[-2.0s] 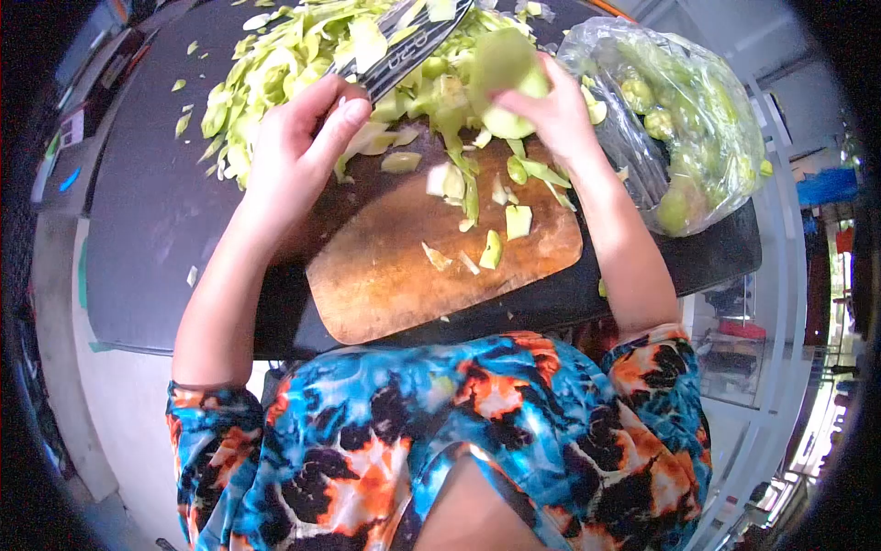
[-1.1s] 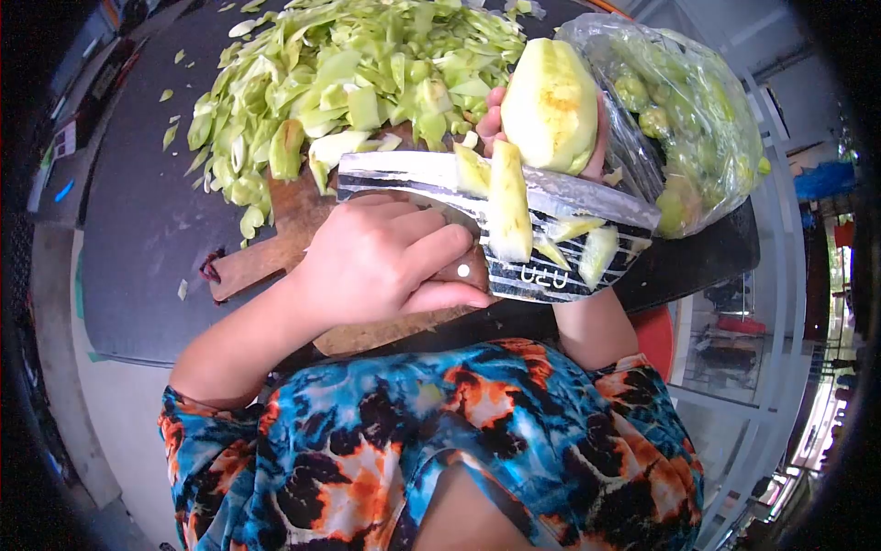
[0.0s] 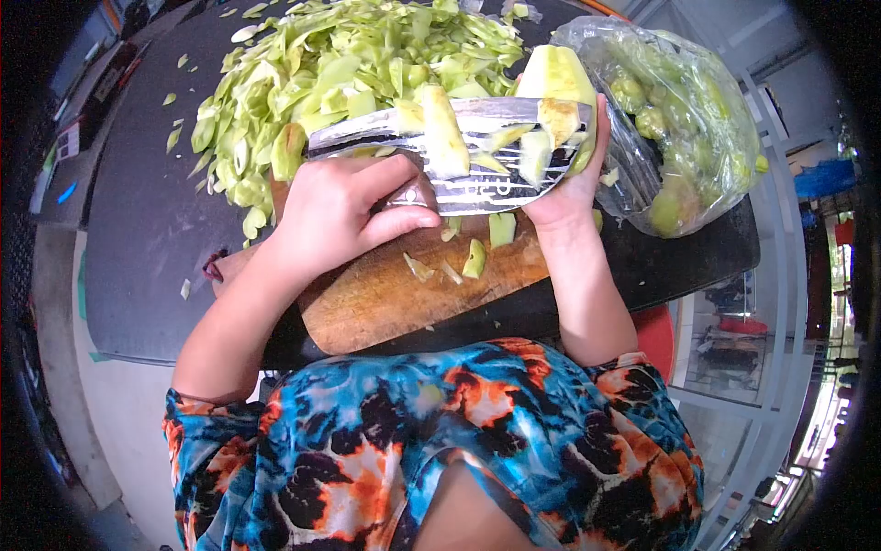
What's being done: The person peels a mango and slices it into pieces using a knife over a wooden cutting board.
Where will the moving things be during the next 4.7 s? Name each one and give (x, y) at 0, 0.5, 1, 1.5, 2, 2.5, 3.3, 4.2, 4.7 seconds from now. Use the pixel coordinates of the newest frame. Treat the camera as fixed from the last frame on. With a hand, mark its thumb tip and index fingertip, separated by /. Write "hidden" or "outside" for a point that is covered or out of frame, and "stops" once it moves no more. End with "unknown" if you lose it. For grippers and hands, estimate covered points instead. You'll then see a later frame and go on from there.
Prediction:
peeled green mango: (556, 90) (574, 112) (525, 104) (557, 116) (544, 104) (552, 120) (541, 149) (515, 113) (512, 107)
striped cleaver with wooden handle: (471, 154) (458, 119) (512, 193) (427, 83) (514, 203) (413, 68) (358, 49) (505, 214) (491, 191)
left hand: (427, 227)/(399, 193) (420, 193)/(391, 180) (468, 277)/(433, 236) (389, 158)/(363, 156) (462, 289)/(424, 242) (376, 145)/(356, 147) (339, 101)/(329, 113) (463, 296)/(432, 243) (449, 271)/(425, 213)
right hand: (608, 103)/(544, 70) (623, 107)/(559, 75) (584, 112)/(504, 84) (616, 109)/(535, 72) (601, 111)/(521, 81) (611, 110)/(528, 78) (617, 133)/(503, 100) (571, 98)/(505, 94) (562, 100)/(500, 87)

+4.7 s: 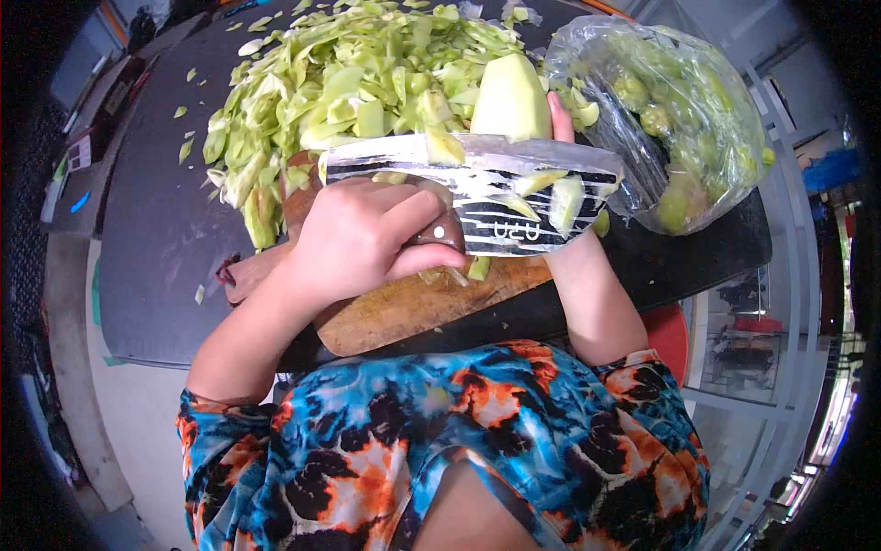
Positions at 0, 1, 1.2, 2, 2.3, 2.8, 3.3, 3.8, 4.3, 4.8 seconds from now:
peeled green mango: (512, 110) (496, 108) (493, 144) (429, 163) (431, 161) (435, 157) (438, 157) (444, 164) (446, 160) (450, 149)
striped cleaver with wooden handle: (493, 193) (492, 190) (417, 96) (402, 24) (603, 94) (535, 171) (517, 174) (515, 161) (506, 185) (513, 185)
left hand: (455, 272)/(430, 216) (454, 272)/(420, 221) (390, 159)/(362, 156) (384, 85)/(379, 76) (491, 191)/(513, 141) (434, 188)/(433, 118) (434, 196)/(443, 119) (440, 202)/(447, 124) (447, 192)/(444, 119) (449, 183)/(433, 112)
right hand: (561, 100)/(500, 91) (546, 104)/(483, 100) (536, 110)/(483, 105) (444, 152)/(465, 96) (604, 118)/(562, 123) (573, 193)/(576, 152) (556, 192)/(572, 172) (537, 163)/(542, 132) (572, 231)/(527, 197) (565, 213)/(515, 190)

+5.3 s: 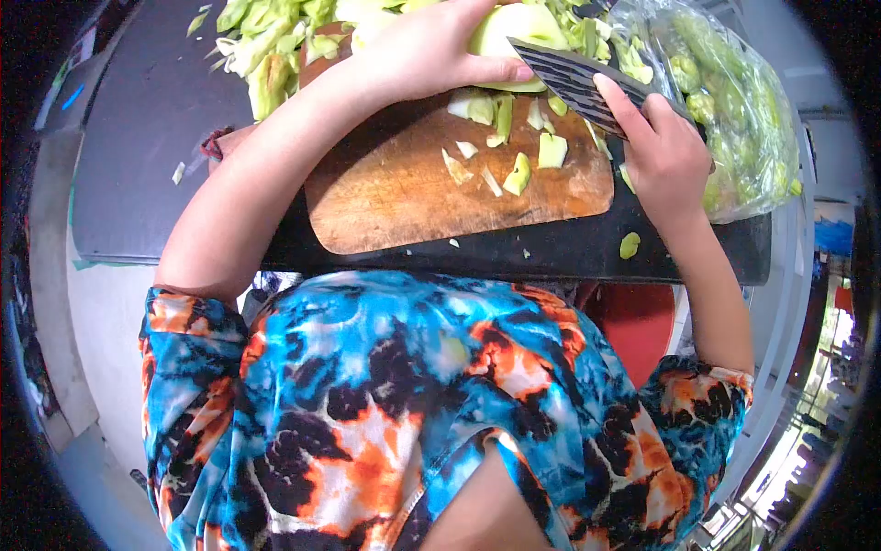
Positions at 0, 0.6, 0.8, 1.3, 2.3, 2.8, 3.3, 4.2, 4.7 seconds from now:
peeled green mango: (518, 44) (515, 48) (516, 52) (520, 60) (518, 57) (539, 54) (499, 41) (512, 46) (516, 47)
striped cleaver with wooden handle: (589, 85) (636, 64) (636, 80) (620, 66) (611, 72) (732, 119) (685, 158) (608, 63) (612, 60)
left hand: (525, 71)/outside (525, 74)/(497, 1) (524, 79)/outside (525, 92)/(528, 10) (526, 91)/(529, 9) (529, 79)/(565, 15) outside (514, 74)/(529, 3) (519, 75)/outside
right hand: (631, 124)/(601, 77) (669, 94)/(664, 67) (671, 93)/(672, 72) (656, 76)/(659, 52) (621, 58)/(637, 73) (758, 113)/(742, 112) (709, 173)/(702, 163) (680, 107)/(629, 52) (663, 73)/(627, 29)

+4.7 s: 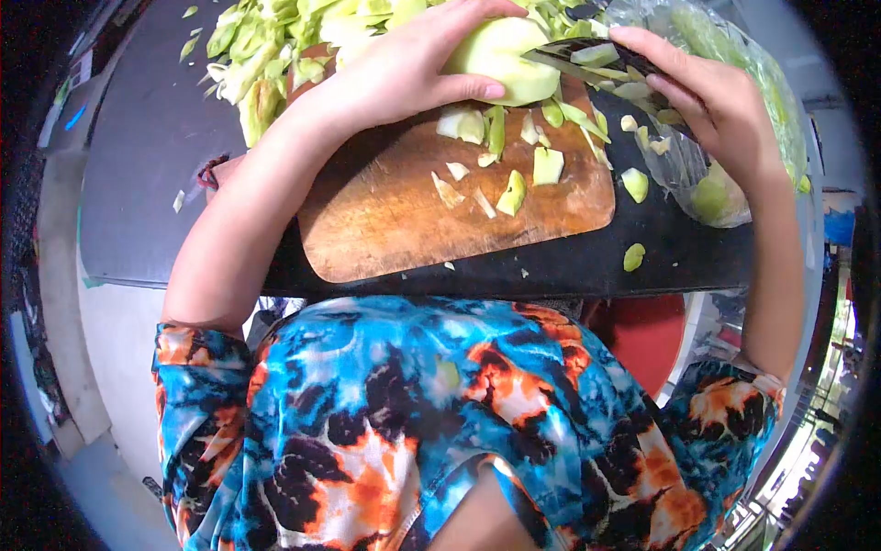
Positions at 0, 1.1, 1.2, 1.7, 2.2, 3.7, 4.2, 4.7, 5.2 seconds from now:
peeled green mango: (502, 62) (502, 58) (501, 58) (502, 57) (502, 56) (506, 64) (514, 69) (546, 86) (525, 81)
striped cleaver with wooden handle: (606, 69) (606, 116) (604, 118) (600, 117) (569, 91) (595, 68) (590, 53) (724, 114) (709, 142)
right hand: (661, 80)/(619, 33) (654, 150)/(616, 112) (655, 152)/(614, 113) (647, 150)/(610, 108) (625, 124)/(583, 82) (650, 91)/(647, 59) (632, 71)/(641, 65) (742, 134)/(731, 127) (725, 161)/(716, 179)

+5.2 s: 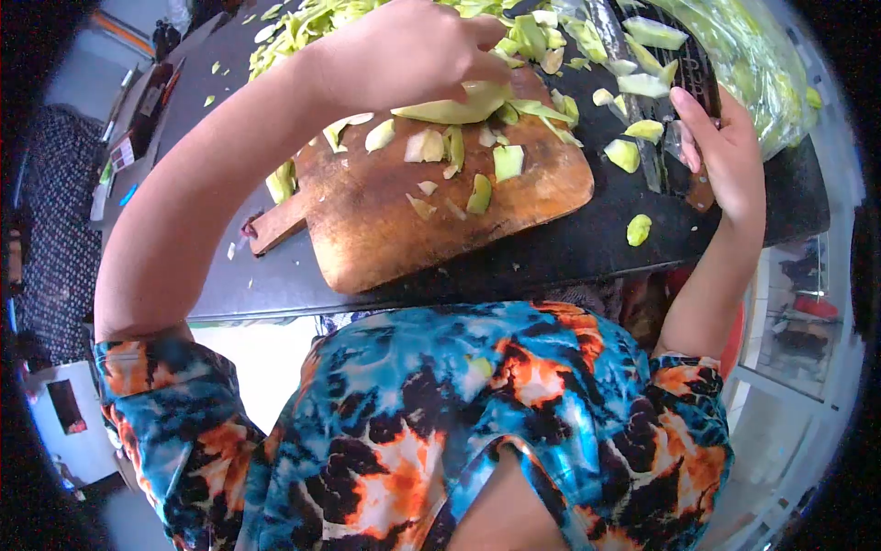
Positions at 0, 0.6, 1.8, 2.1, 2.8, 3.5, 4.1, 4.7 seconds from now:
peeled green mango: (461, 99) (457, 86) (472, 87) (477, 105) (427, 146) (389, 163) (416, 158) (499, 3)
striped cleaver with wooden handle: (652, 80) (640, 94) (670, 34) (677, 54) (685, 62) (652, 42) (202, 82) (498, 84)
left hand: (463, 91)/(495, 71) (413, 102)/(428, 80) (480, 92)/(466, 39) (466, 138)/(486, 61) (416, 147)/(403, 94) (390, 126)/(367, 54) (200, 92)/(219, 61) (432, 197)/(415, 139)
right hand: (673, 91)/(678, 114) (657, 100)/(656, 118) (736, 15)/(691, 46) (737, 66)/(682, 83) (760, 106)/(688, 122) (786, 86)/(684, 41) (445, 178)/(439, 117) (587, 29)/(513, 23)

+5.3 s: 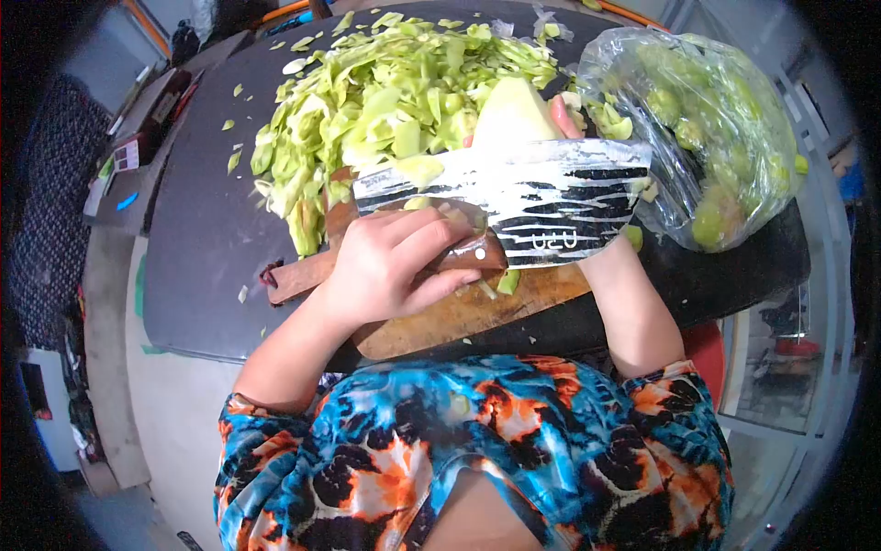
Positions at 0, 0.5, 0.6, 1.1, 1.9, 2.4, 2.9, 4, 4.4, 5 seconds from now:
peeled green mango: (518, 127) (510, 132) (504, 117) (517, 169) (520, 128) (517, 127) (513, 106) (544, 127) (551, 120) (525, 120)
striped cleaver with wooden handle: (523, 200) (519, 210) (510, 187) (476, 155) (520, 213) (520, 217) (497, 188) (438, 106) (526, 237) (511, 206)
left hand: (469, 277)/(462, 233) (468, 280)/(468, 233) (460, 269)/(454, 221) (445, 236)/(432, 202) (465, 283)/(456, 244) (459, 290)/(446, 246) (442, 271)/(431, 230) (408, 203)/(392, 171) (467, 297)/(462, 257) (457, 282)/(450, 229)
right hand: (563, 100)/(487, 120) (561, 100)/(483, 117) (553, 109)/(492, 117) (565, 111)/(502, 113) (562, 107)/(496, 106) (580, 106)/(512, 100) (573, 117)/(506, 113) (584, 110)/(540, 101) (595, 98)/(527, 107) (557, 108)/(509, 107)

